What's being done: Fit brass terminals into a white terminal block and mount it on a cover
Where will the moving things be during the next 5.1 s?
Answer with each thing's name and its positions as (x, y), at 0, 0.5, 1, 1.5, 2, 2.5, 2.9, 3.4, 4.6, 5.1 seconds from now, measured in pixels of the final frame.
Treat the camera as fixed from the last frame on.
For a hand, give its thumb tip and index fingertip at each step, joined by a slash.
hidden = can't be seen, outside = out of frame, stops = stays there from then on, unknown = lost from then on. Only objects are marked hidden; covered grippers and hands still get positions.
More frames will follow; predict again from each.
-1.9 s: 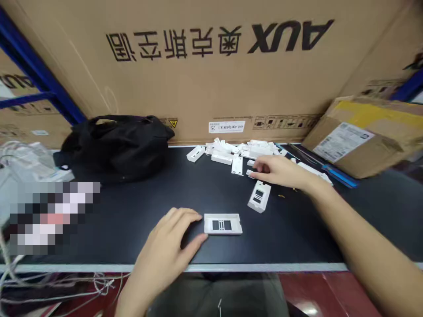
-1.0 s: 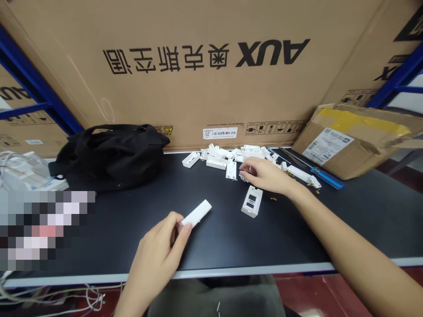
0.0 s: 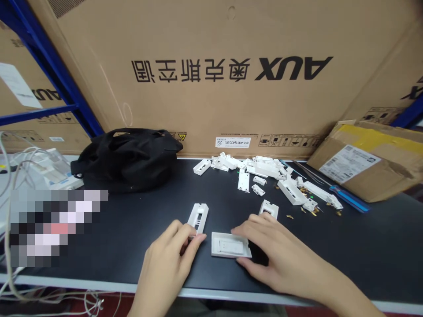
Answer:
white slotted plastic cover: (198, 218) (222, 208) stops
white slotted plastic cover: (268, 210) (268, 210) (268, 210) (268, 210) (252, 213) (256, 211) (248, 211) stops
white cover with solid centre: (231, 246) (232, 243) (233, 247) (238, 248) (220, 237) (226, 238) (216, 233) (223, 221) (213, 218) (213, 218)
white slotted plastic cover: (291, 191) (291, 191) (291, 191) (291, 191) (291, 191) (291, 191) (291, 191) (293, 186) (229, 245) (231, 253)
left hand: (199, 235)/(194, 246) (210, 238)/(211, 224) (212, 251)/(215, 239) (213, 258)/(219, 248) (209, 243)/(206, 243) (210, 249)/(211, 241) (205, 243)/(202, 240) (212, 252)/(213, 234) (212, 256)/(216, 253) (210, 257)/(217, 253)
right hand: (243, 256)/(234, 246) (244, 253)/(234, 237) (246, 258)/(241, 242) (255, 241)/(248, 238) (261, 229)/(260, 233) (263, 226)/(263, 225) (264, 226)/(264, 216) (296, 195)/(306, 200) (251, 185)/(247, 189) (260, 190)/(256, 187)

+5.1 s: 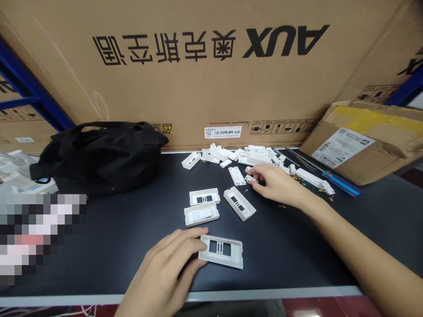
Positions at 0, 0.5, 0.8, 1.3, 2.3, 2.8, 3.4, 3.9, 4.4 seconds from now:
white slotted plastic cover: (204, 197) (204, 197) (204, 197) (204, 197) (204, 197) (204, 197) (204, 197) (204, 197) (205, 188)
white slotted plastic cover: (239, 203) (239, 203) (239, 203) (241, 218) (224, 248) (221, 242) (220, 242) (220, 242) (223, 224)
white cover with solid centre: (202, 214) (202, 214) (202, 214) (202, 214) (202, 214) (202, 214) (202, 214) (202, 214) (202, 201)
white slotted plastic cover: (221, 250) (220, 248) (221, 253) (168, 211) (174, 203) stops
flat white plate with holes: (237, 176) (237, 176) (237, 176) (237, 176) (237, 176) (232, 181) (233, 188) (243, 193) (245, 210)
left hand: (198, 257)/(205, 252) (199, 255)/(205, 248) (198, 268)/(198, 266) (172, 223)/(162, 224) (208, 256)/(211, 251) (203, 251)/(209, 246) (205, 253)/(210, 244) (203, 250)/(208, 240) (207, 232)/(210, 226)
right hand: (252, 180)/(248, 177) (269, 178)/(268, 179) (266, 198)/(260, 194) (248, 229)/(259, 230) (248, 177)/(244, 178) (242, 188)/(241, 190) (241, 195)/(242, 190) (255, 202)/(258, 199) (260, 206)/(262, 205)

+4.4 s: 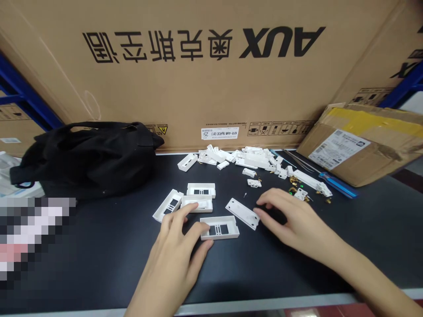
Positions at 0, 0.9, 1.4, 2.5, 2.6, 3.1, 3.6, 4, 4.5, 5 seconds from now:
white slotted plastic cover: (219, 228) (201, 216) (196, 215) stops
white cover with solid centre: (198, 204) (181, 203) stops
white slotted plastic cover: (168, 205) (153, 209) stops
small white terminal block: (249, 173) (250, 172) (235, 237) (217, 258) (216, 258) (216, 260) (215, 260) (216, 260) stops
brass terminal: hidden hidden hidden (259, 177) (256, 174) (229, 243) (233, 243) (222, 257) stops
left hand: (203, 237)/(206, 231) (197, 234)/(196, 223) (191, 229)/(187, 219) (215, 267)/(219, 257) (214, 268)/(219, 258) (210, 265)/(221, 257) (210, 265)/(221, 259) (212, 263)/(220, 261) (215, 266)/(222, 273) (214, 264)/(222, 267)
right hand: (258, 209)/(260, 208) (248, 173)/(247, 171) (245, 240)/(243, 241) (267, 182)/(260, 181) (269, 182)/(261, 179) (243, 248)/(232, 253) (240, 243)/(234, 244) (231, 253)/(226, 264) (230, 252)/(231, 269) (234, 251)/(231, 269)

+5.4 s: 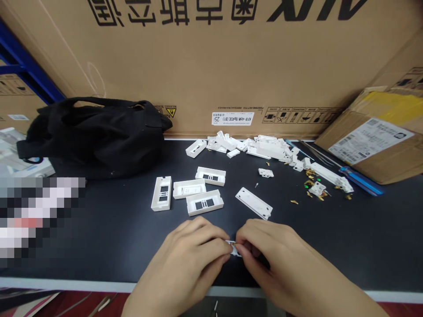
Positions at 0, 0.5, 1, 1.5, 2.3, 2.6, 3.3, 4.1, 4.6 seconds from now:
small white terminal block: (233, 248) (235, 248) (230, 243) (222, 230) (229, 233) (230, 234) (232, 238) stops
small white terminal block: (317, 188) (317, 188) (317, 188) (317, 188) (319, 192) (316, 194) (303, 190) stops
small white rectangular piece: (233, 152) (233, 152) (233, 152) (233, 161) (235, 165) stops
brass terminal: (234, 246) (235, 244) (228, 236) hidden hidden hidden hidden hidden hidden
brass terminal: hidden hidden hidden hidden hidden hidden hidden (304, 180) (293, 172)
left hand: (227, 253)/(234, 258) (227, 252)/(232, 257) (219, 247)/(230, 249) (215, 242)/(220, 240) (214, 239)/(224, 244) (216, 241)/(226, 242) (218, 242)/(225, 249) stops
right hand: (244, 243)/(242, 257) (256, 251)/(246, 267) (269, 200)/(254, 195) (237, 161)/(231, 160) (313, 192)/(309, 187) (313, 194)/(308, 189) (309, 195)/(301, 188) (311, 181)/(302, 181) (297, 175)/(295, 178)

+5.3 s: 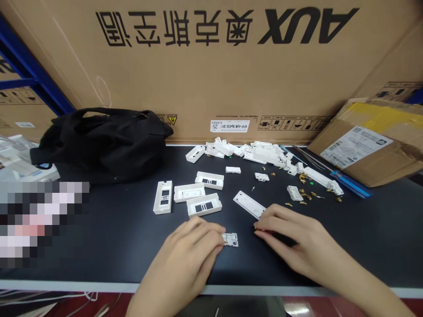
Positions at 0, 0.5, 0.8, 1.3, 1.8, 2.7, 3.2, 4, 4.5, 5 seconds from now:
brass terminal: (254, 229) (246, 229) (248, 234) (247, 239) (245, 240) (261, 199) stops
brass terminal: hidden hidden hidden hidden hidden (272, 173) (271, 177) (232, 239) stops
right hand: (262, 229)/(257, 234) (260, 236)/(246, 235) (261, 236)/(249, 240) (256, 237)/(247, 241) (254, 237)/(248, 241) (277, 176)/(274, 174) (272, 178)/(273, 181) (242, 238)/(237, 248) (245, 238)/(239, 253) (240, 232)/(237, 243)

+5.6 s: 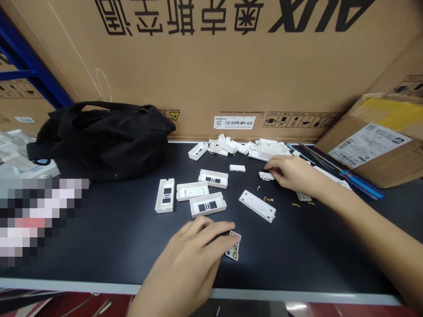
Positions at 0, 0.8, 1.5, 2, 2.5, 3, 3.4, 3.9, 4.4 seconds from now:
white slotted plastic cover: (213, 179) (213, 179) (213, 179) (213, 179) (213, 179) (213, 179) (216, 172) (225, 162) (225, 162)
white slotted plastic cover: (208, 205) (208, 205) (208, 205) (208, 205) (208, 205) (208, 205) (211, 196) (216, 186) (216, 186)
white cover with solid centre: (192, 190) (192, 190) (192, 190) (192, 190) (192, 190) (192, 190) (214, 183) (221, 172) (221, 172)
white slotted plastic cover: (165, 195) (165, 195) (165, 195) (165, 195) (165, 195) (168, 192) (183, 180) stops
flat white plate with holes: (257, 205) (257, 205) (257, 205) (257, 205) (257, 205) (253, 200) (250, 185) stops
brass terminal: (235, 254) (226, 250) (226, 250) (226, 249) (226, 249) (226, 249) (226, 249) (226, 249) hidden
brass terminal: hidden (271, 168) (246, 276) (235, 264) (236, 257) (241, 225) (242, 194) (238, 240) hidden
left hand: (213, 248)/(240, 243) (226, 255)/(231, 247) (246, 273)/(246, 281) (226, 255)/(234, 271) (226, 250)/(232, 257) (195, 213)/(189, 191) (201, 204)/(194, 195) (225, 250)/(229, 231) (225, 254)/(230, 253)
right hand: (274, 168)/(264, 171) (279, 170)/(270, 168) (252, 269)/(257, 279) (245, 266)/(239, 271) (249, 262)/(239, 263) (246, 225)/(244, 232) (244, 197)/(245, 202) (246, 243)/(239, 248) unknown

